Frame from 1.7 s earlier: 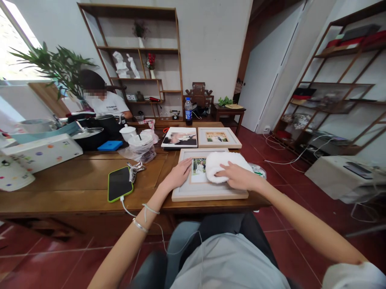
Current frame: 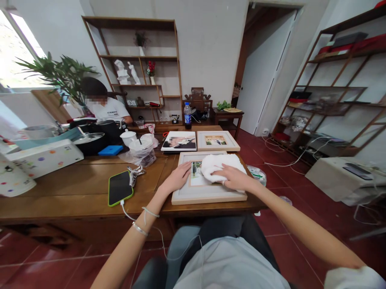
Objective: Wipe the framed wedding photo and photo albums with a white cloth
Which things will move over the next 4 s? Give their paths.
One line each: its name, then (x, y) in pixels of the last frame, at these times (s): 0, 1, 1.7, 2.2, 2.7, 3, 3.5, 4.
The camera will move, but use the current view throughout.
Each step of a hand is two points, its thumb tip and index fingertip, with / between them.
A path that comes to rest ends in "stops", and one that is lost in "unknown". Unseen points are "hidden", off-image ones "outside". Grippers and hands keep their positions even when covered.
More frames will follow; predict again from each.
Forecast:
white fluffy cloth: (222, 168) (222, 183) (218, 161) (220, 183) (217, 151) (218, 164) (218, 179) (213, 150)
right hand: (227, 185)/(210, 180) (231, 201)/(211, 197) (223, 174)/(207, 171) (229, 199)/(208, 196) (218, 165)/(205, 157) (220, 176)/(207, 175) (223, 198)/(204, 193) (218, 160)/(204, 158)

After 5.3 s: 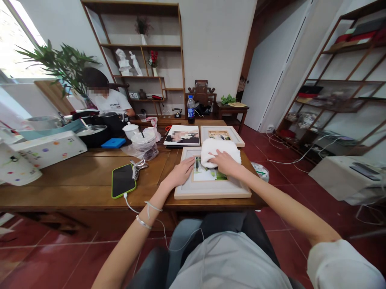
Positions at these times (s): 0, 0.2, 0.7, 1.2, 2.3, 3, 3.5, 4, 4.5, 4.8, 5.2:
white fluffy cloth: (220, 152) (225, 172) (223, 168) (226, 154) (222, 156) (220, 147) (225, 170) (220, 157) (220, 164) (223, 184) (219, 146)
right hand: (220, 162)/(208, 162) (226, 185)/(214, 185) (226, 181)/(210, 178) (227, 166)/(214, 163) (222, 166)/(209, 164) (222, 160)/(208, 155) (226, 186)/(211, 182) (223, 171)/(208, 163) (222, 176)/(206, 174) (228, 202)/(208, 198) (224, 157)/(208, 152)

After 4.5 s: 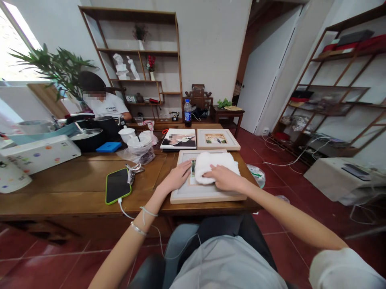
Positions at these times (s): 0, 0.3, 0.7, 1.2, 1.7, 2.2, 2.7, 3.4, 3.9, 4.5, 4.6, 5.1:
white fluffy cloth: (216, 167) (218, 187) (215, 149) (214, 172) (213, 165) (212, 163) (214, 177) (211, 165) (214, 181) (206, 157) (206, 163) (218, 183)
left hand: (191, 171)/(194, 164) (191, 171)/(194, 164) (191, 171)/(194, 164) (191, 171)/(194, 164) (191, 171)/(194, 164) (191, 171)/(194, 164) (191, 171)/(194, 164) (191, 171)/(195, 164) (191, 171)/(194, 164) (187, 164)/(191, 158) (187, 163)/(190, 157) (193, 173)/(192, 160)
right hand: (218, 179)/(203, 177) (224, 205)/(204, 202) (220, 160)/(204, 155) (215, 185)/(201, 183) (216, 178)/(200, 176) (212, 174)/(199, 174) (218, 193)/(200, 189) (210, 178)/(197, 176) (220, 198)/(199, 194) (202, 170)/(190, 166) (201, 177)/(189, 174) (228, 190)/(210, 199)

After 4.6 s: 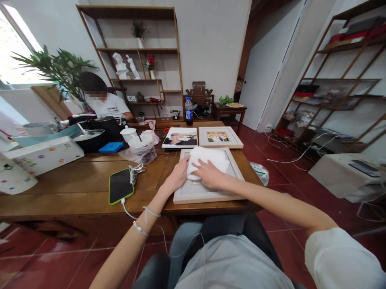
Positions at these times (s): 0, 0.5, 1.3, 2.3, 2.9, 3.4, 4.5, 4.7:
white fluffy cloth: (208, 162) (221, 183) (205, 150) (214, 156) (229, 158) (221, 170) (227, 174) (245, 175)
left hand: (189, 162)/(192, 156) (195, 172)/(194, 160) (196, 174)/(197, 163) (196, 174)/(197, 164) (193, 169)/(196, 163) stops
right hand: (203, 177)/(191, 174) (232, 190)/(214, 199) (208, 159)/(196, 158) (213, 167)/(203, 167) (229, 169)/(215, 168) (221, 183)/(207, 185) (222, 190)/(212, 191) (247, 187)/(234, 191)

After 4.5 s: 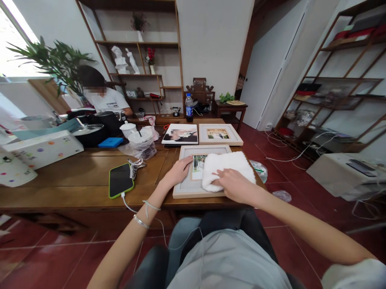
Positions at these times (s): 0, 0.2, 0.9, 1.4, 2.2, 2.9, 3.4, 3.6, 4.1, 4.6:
white fluffy cloth: (227, 170) (244, 172) (209, 174) (246, 166) (228, 160) (225, 149) (228, 168) (232, 182) (221, 144) (230, 178)
right hand: (221, 186)/(211, 187) (246, 183)/(233, 187) (201, 193)/(197, 190) (254, 166)/(240, 168) (232, 174)/(217, 165) (227, 161)/(214, 152) (237, 181)/(218, 180) (241, 201)/(217, 194) (222, 154)/(210, 148) (232, 195)/(214, 188)

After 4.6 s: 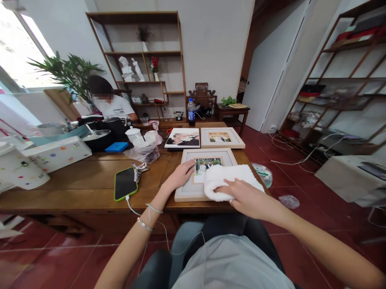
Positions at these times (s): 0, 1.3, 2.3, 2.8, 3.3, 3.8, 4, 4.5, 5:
white fluffy cloth: (231, 181) (224, 162) (218, 172) (215, 148) (217, 182) (215, 148) (216, 163) (215, 167) (213, 159)
right hand: (233, 198)/(215, 191) (228, 177)/(212, 170) (223, 189)/(204, 181) (217, 160)/(203, 154) (220, 198)/(202, 194) (219, 159)/(204, 157) (217, 175)/(203, 175) (220, 179)/(204, 177) (213, 171)/(200, 171)

